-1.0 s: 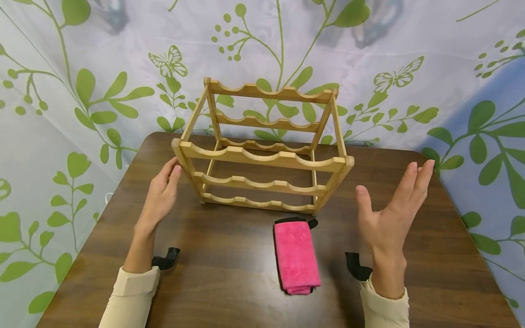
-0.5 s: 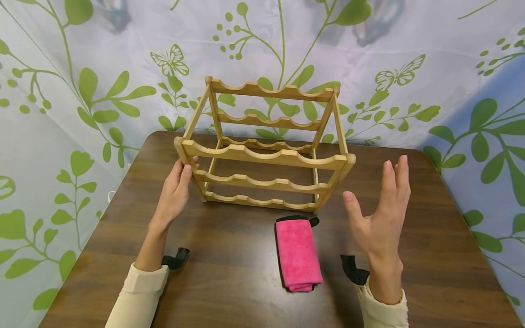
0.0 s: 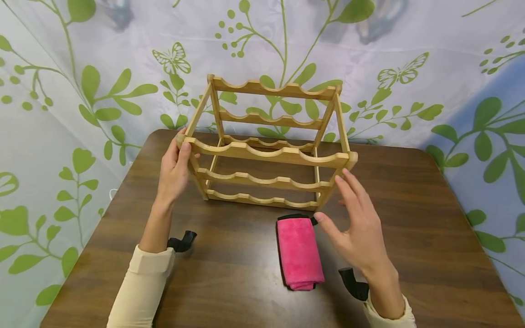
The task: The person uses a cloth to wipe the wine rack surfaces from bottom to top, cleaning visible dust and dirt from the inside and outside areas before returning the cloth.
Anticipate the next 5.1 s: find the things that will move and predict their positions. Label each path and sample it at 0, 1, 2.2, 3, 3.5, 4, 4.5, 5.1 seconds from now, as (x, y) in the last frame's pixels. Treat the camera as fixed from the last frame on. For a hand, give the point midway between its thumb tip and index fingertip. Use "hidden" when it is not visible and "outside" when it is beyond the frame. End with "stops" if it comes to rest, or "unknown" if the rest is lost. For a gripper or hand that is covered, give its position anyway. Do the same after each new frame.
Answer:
pink cloth with black trim: (299, 252) (295, 253) (282, 247) (268, 245) (261, 241) (230, 216) (220, 170) (209, 151)
left hand: (190, 135) (195, 136) (188, 141) (192, 151) stops
right hand: (329, 195) (281, 242) (276, 244) (266, 244) (258, 237) (233, 219) (218, 180) (204, 157)

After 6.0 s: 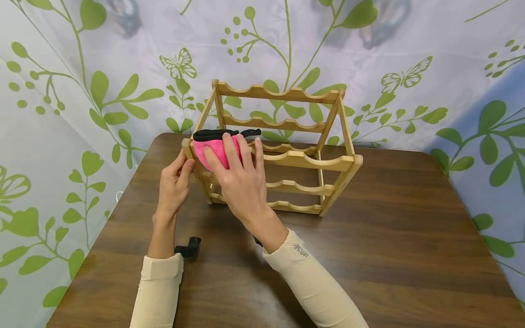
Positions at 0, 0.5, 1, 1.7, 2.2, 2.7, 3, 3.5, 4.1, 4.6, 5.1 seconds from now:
pink cloth with black trim: (217, 150) (223, 151) (234, 152) (251, 158) (259, 158) (271, 160) (276, 160) (288, 166) (300, 171) (316, 176) (278, 195)
right hand: (215, 155) (222, 155) (239, 158) (256, 163) (266, 164) (275, 168) (282, 168) (295, 170) (310, 174) (325, 179) (290, 203)

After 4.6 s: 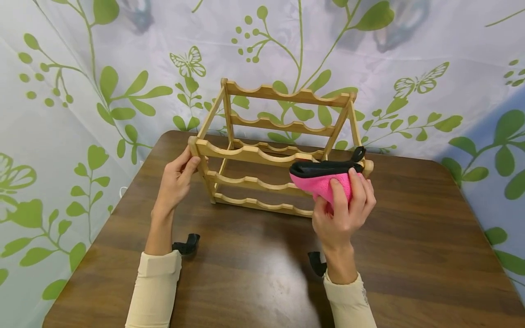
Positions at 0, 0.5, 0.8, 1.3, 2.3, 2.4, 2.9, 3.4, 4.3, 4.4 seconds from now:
pink cloth with black trim: (325, 179) (285, 197) (246, 198) (225, 182) (224, 178) (224, 177) (225, 177) (232, 179) (248, 182) (249, 183)
right hand: (334, 183) (297, 207) (260, 206) (237, 181) (225, 177) (226, 177) (234, 177) (238, 178) (260, 183) (262, 183)

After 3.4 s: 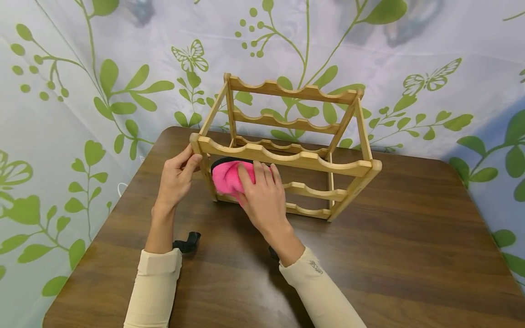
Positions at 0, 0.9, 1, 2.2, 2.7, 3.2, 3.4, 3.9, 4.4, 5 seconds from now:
pink cloth with black trim: (235, 178) (251, 181) (253, 182) (272, 187) (279, 194) (292, 196) (301, 196) (305, 200) (317, 192) (334, 180)
right hand: (241, 177) (263, 182) (266, 182) (283, 190) (293, 197) (304, 201) (312, 201) (317, 201) unknown

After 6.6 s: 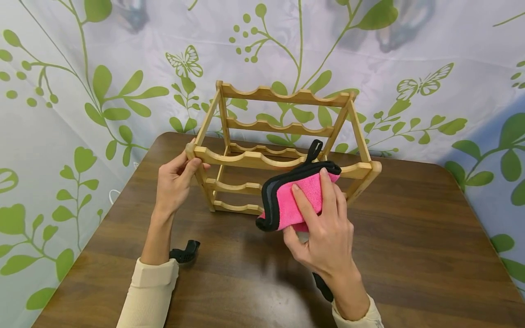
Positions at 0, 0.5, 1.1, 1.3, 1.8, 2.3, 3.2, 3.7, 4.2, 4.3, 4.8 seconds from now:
pink cloth with black trim: (296, 198) (307, 200) (328, 187) (321, 186) (304, 183) (279, 182) (237, 185) (226, 176) (239, 178) (241, 179) (249, 178)
right hand: (295, 203) (311, 196) (336, 183) (325, 183) (306, 182) (283, 182) (233, 193) (218, 181) (232, 182) (234, 181) (245, 182)

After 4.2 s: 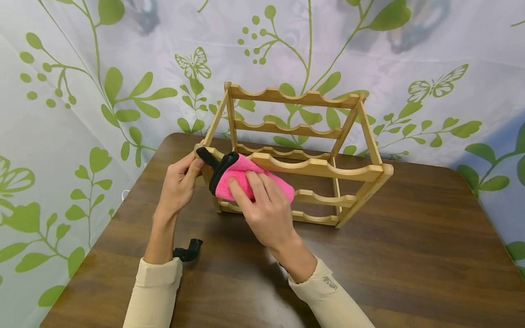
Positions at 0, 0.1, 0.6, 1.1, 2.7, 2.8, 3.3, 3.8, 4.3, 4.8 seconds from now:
pink cloth with black trim: (247, 179) (249, 180) (257, 179) (263, 179) (318, 189) (321, 190) (333, 194) (357, 187) (382, 180) (375, 188)
right hand: (239, 183) (242, 182) (253, 183) (268, 184) (334, 189) (337, 187) (355, 193) unknown

